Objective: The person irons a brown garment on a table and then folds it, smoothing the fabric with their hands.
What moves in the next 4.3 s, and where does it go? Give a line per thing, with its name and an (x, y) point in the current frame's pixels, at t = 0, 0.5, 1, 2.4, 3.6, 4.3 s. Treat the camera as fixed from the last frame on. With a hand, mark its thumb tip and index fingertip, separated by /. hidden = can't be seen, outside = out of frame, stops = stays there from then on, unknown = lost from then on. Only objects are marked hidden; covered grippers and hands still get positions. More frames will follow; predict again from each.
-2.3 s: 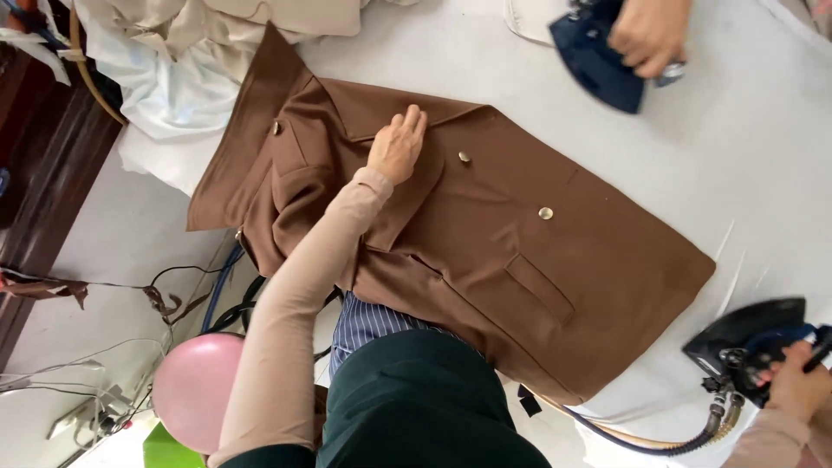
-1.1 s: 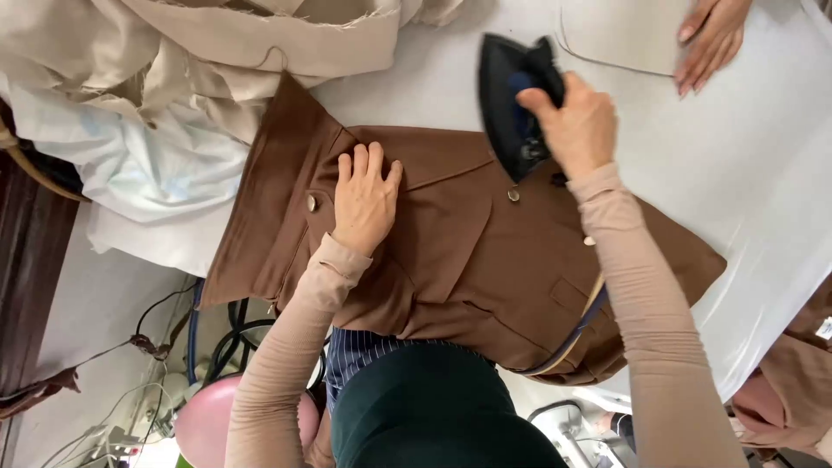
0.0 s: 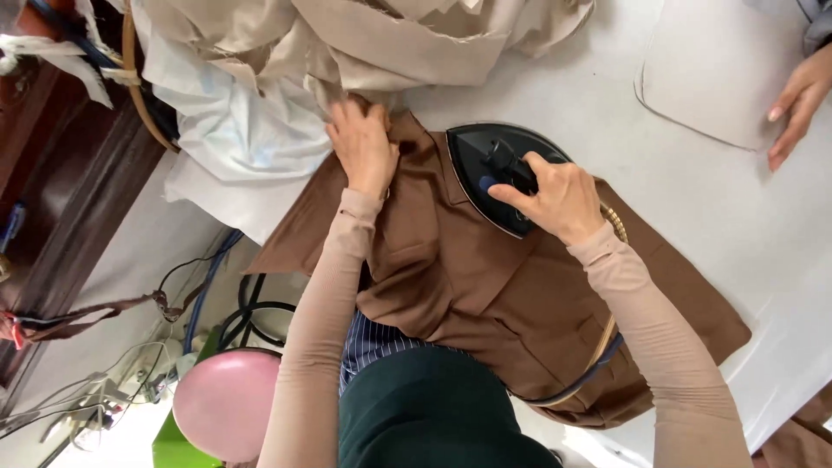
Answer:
brown coat: (487, 279) (496, 279) (500, 282) (484, 256) (503, 274) (518, 264)
black steam iron with hose: (504, 175) (509, 173) (507, 176) (490, 159) (526, 155) (631, 127)
left hand: (400, 130)/(376, 123) (447, 132)/(426, 112) (422, 131)/(415, 127) (380, 114)/(349, 126) (375, 112)/(367, 97) (369, 114)/(368, 114)
right hand: (492, 192)/(530, 175) (494, 189)/(539, 180) (495, 196)/(531, 183) (479, 180)/(524, 176) (493, 160)/(526, 156) (639, 120)/(658, 145)

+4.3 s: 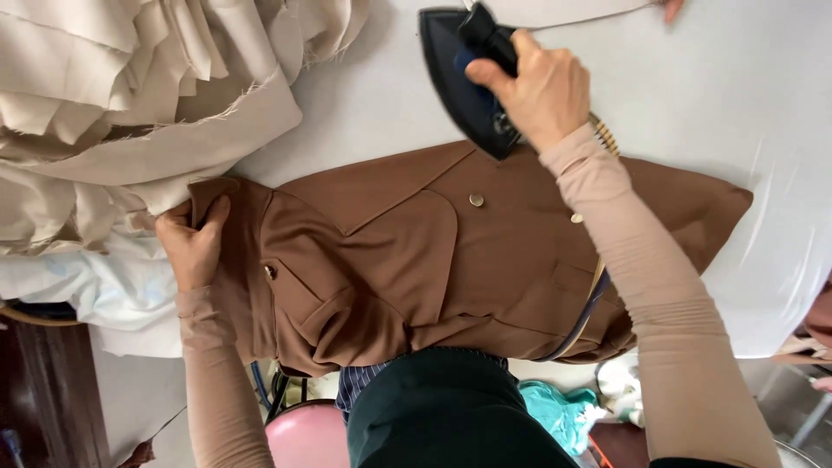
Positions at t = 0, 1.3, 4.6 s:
brown coat: (455, 254) (493, 251) (335, 329)
black steam iron with hose: (474, 78) (793, 248) (790, 258)
left hand: (226, 198)/(226, 199) (320, 284)/(265, 261) outside
right hand: (471, 72)/(520, 76) (768, 278)/(786, 279) (531, 289)/(548, 269)

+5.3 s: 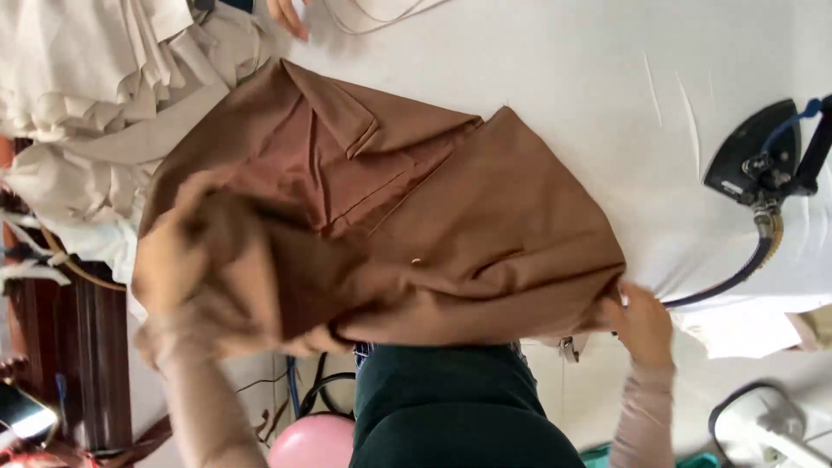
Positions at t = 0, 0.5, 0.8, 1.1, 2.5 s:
brown coat: (383, 234) (386, 222) (386, 218) (361, 194) (227, 260)
left hand: (203, 223)/(219, 172) (362, 125)/(376, 108) (366, 139)/(372, 123) (268, 30)/(269, 30) (205, 406)/(256, 407)
right hand: (610, 303)/(615, 287) (526, 155)/(542, 136) (520, 133)/(546, 123) (507, 129)/(519, 128) (366, 175)/(365, 160)

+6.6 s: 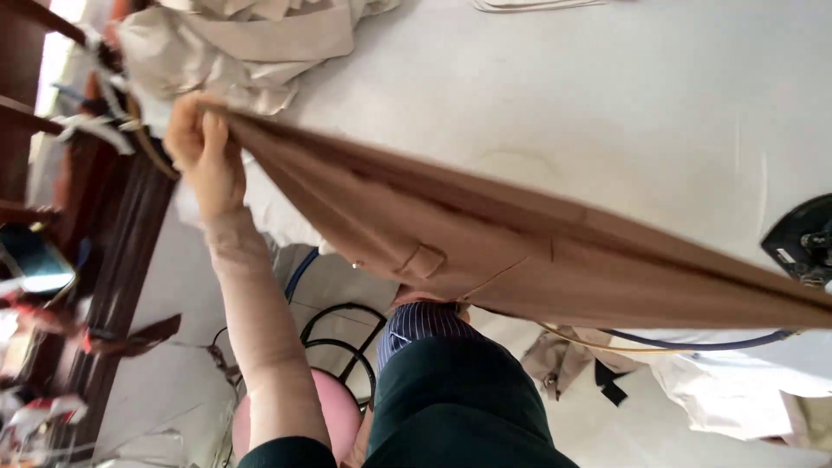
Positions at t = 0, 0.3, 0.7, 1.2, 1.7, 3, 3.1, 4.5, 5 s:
brown coat: (474, 241) (476, 220) (484, 202) (488, 201) (491, 191) (491, 195) (488, 193) (486, 202) (485, 198)
left hand: (214, 108)/(223, 113) (268, 97)/(266, 89) (348, 94)/(344, 97) (346, 98)/(345, 96) (340, 88)/(342, 84) (493, 153)/(489, 134) (471, 145)/(465, 126) (348, 105)/(345, 91) (353, 96)/(345, 88)

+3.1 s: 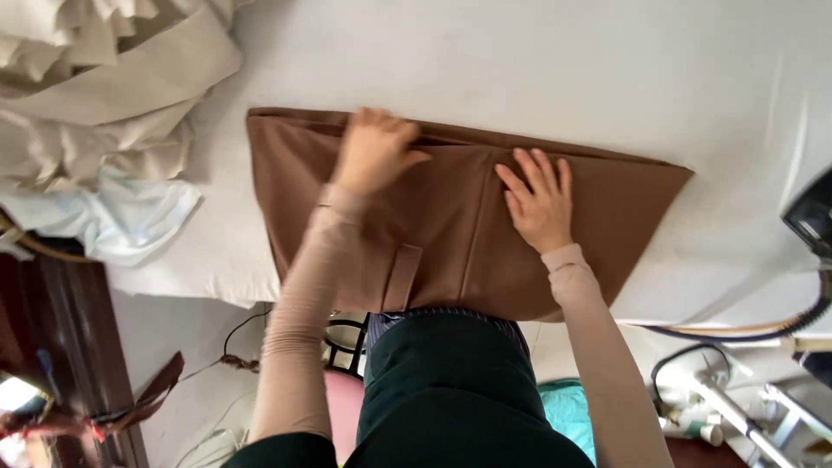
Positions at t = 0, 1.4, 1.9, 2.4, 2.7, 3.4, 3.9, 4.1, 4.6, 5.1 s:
left hand: (422, 159)/(409, 140) (256, 133)/(245, 115) (257, 124)/(242, 121) (279, 120)/(272, 102) (475, 173)/(475, 150) (473, 194)/(466, 197) (477, 197)/(472, 200) (478, 196)/(472, 199) (480, 186)/(473, 192) (480, 180)/(484, 170)
right hand: (507, 189)/(498, 166) (629, 172)/(641, 166) (663, 175)/(674, 184) (669, 174)/(677, 174) (531, 177)/(546, 156) (524, 193)/(532, 193) (488, 172)/(499, 173) (489, 169)/(500, 173) (485, 206)/(501, 173) (505, 185)/(513, 172)

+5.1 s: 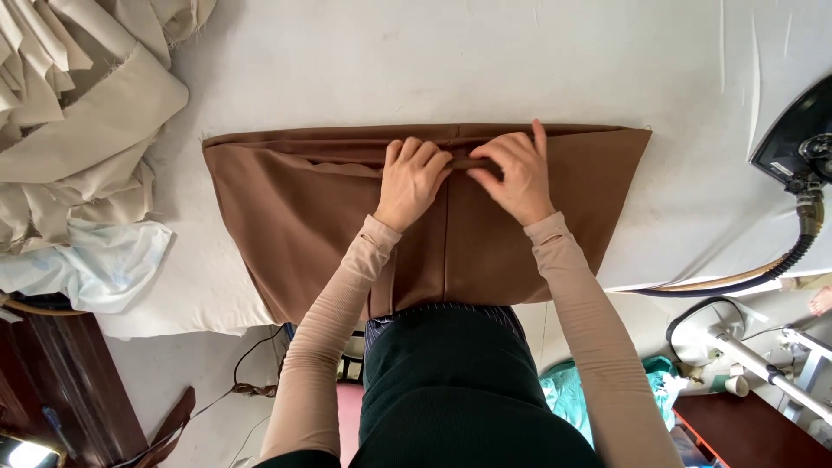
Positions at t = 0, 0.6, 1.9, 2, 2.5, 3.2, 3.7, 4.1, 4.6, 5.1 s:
left hand: (445, 170)/(447, 159) (446, 149)/(441, 142) (452, 150)/(441, 139) (454, 149)/(441, 138) (212, 163)/(176, 156) (211, 149)/(212, 158) (209, 134)/(207, 139) (208, 127)/(202, 134) (432, 157)/(425, 123) (442, 169)/(443, 171)
right hand: (471, 171)/(475, 156) (482, 164)/(486, 161) (603, 159)/(622, 139) (604, 159)/(622, 138) (600, 159)/(622, 137) (604, 154)/(622, 133) (603, 154)/(624, 131) (601, 156)/(620, 133) (551, 151)/(556, 131) (463, 172)/(465, 168)

